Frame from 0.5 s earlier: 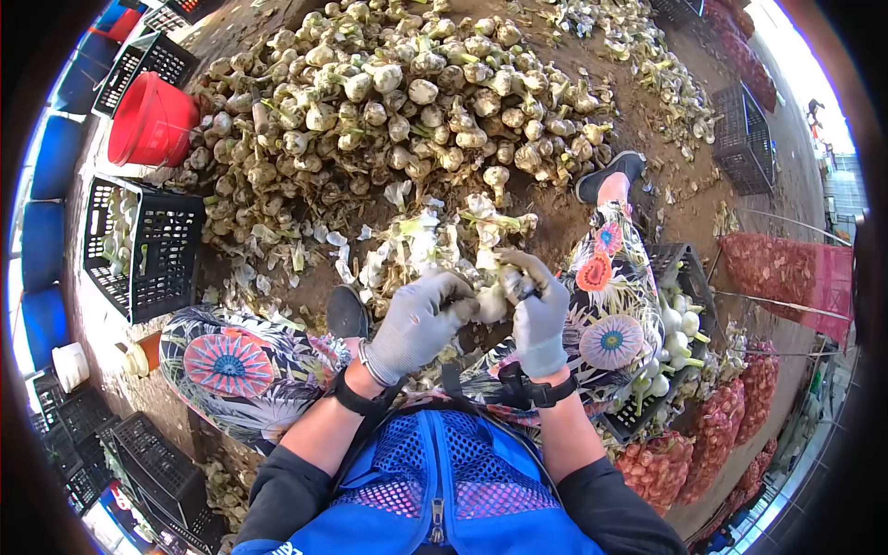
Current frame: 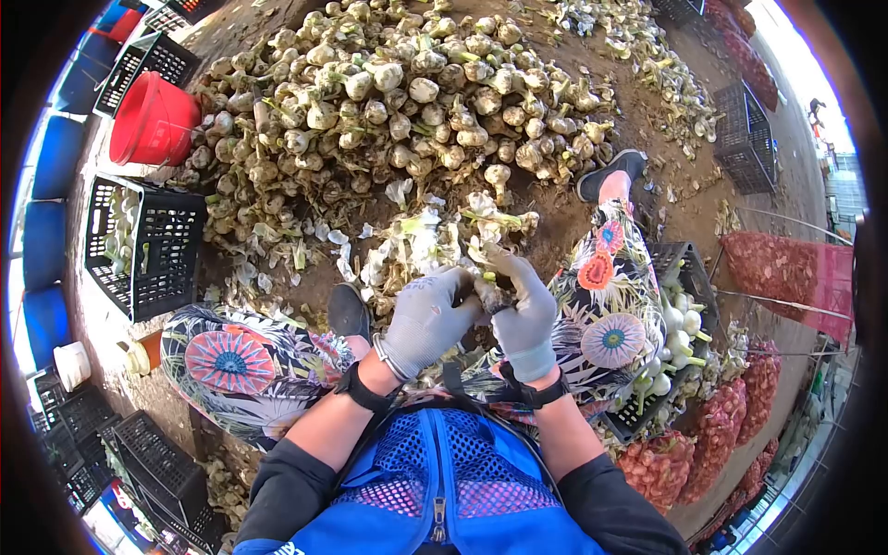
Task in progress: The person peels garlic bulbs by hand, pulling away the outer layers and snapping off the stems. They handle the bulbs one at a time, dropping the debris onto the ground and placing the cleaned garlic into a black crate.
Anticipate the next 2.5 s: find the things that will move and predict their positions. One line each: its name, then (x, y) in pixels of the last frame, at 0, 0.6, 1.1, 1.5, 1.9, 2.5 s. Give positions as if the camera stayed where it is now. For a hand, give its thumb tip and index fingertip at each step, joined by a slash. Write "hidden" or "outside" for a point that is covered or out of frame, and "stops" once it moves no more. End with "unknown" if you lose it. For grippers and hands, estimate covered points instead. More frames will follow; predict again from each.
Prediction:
white garlic bulb with green stem: (484, 293) (503, 289) (468, 282) (484, 294) (483, 298) (459, 274)
left hand: (474, 300)/(471, 288) (481, 302)/(472, 281) (459, 294)/(466, 264) (478, 302)/(482, 289) (473, 283)/(478, 272) (452, 272)/(454, 256)
right hand: (491, 287)/(491, 252) (529, 263)/(540, 244) (496, 276)/(492, 266) (518, 269)/(507, 266) (508, 266)/(498, 252) (482, 276)/(472, 274)

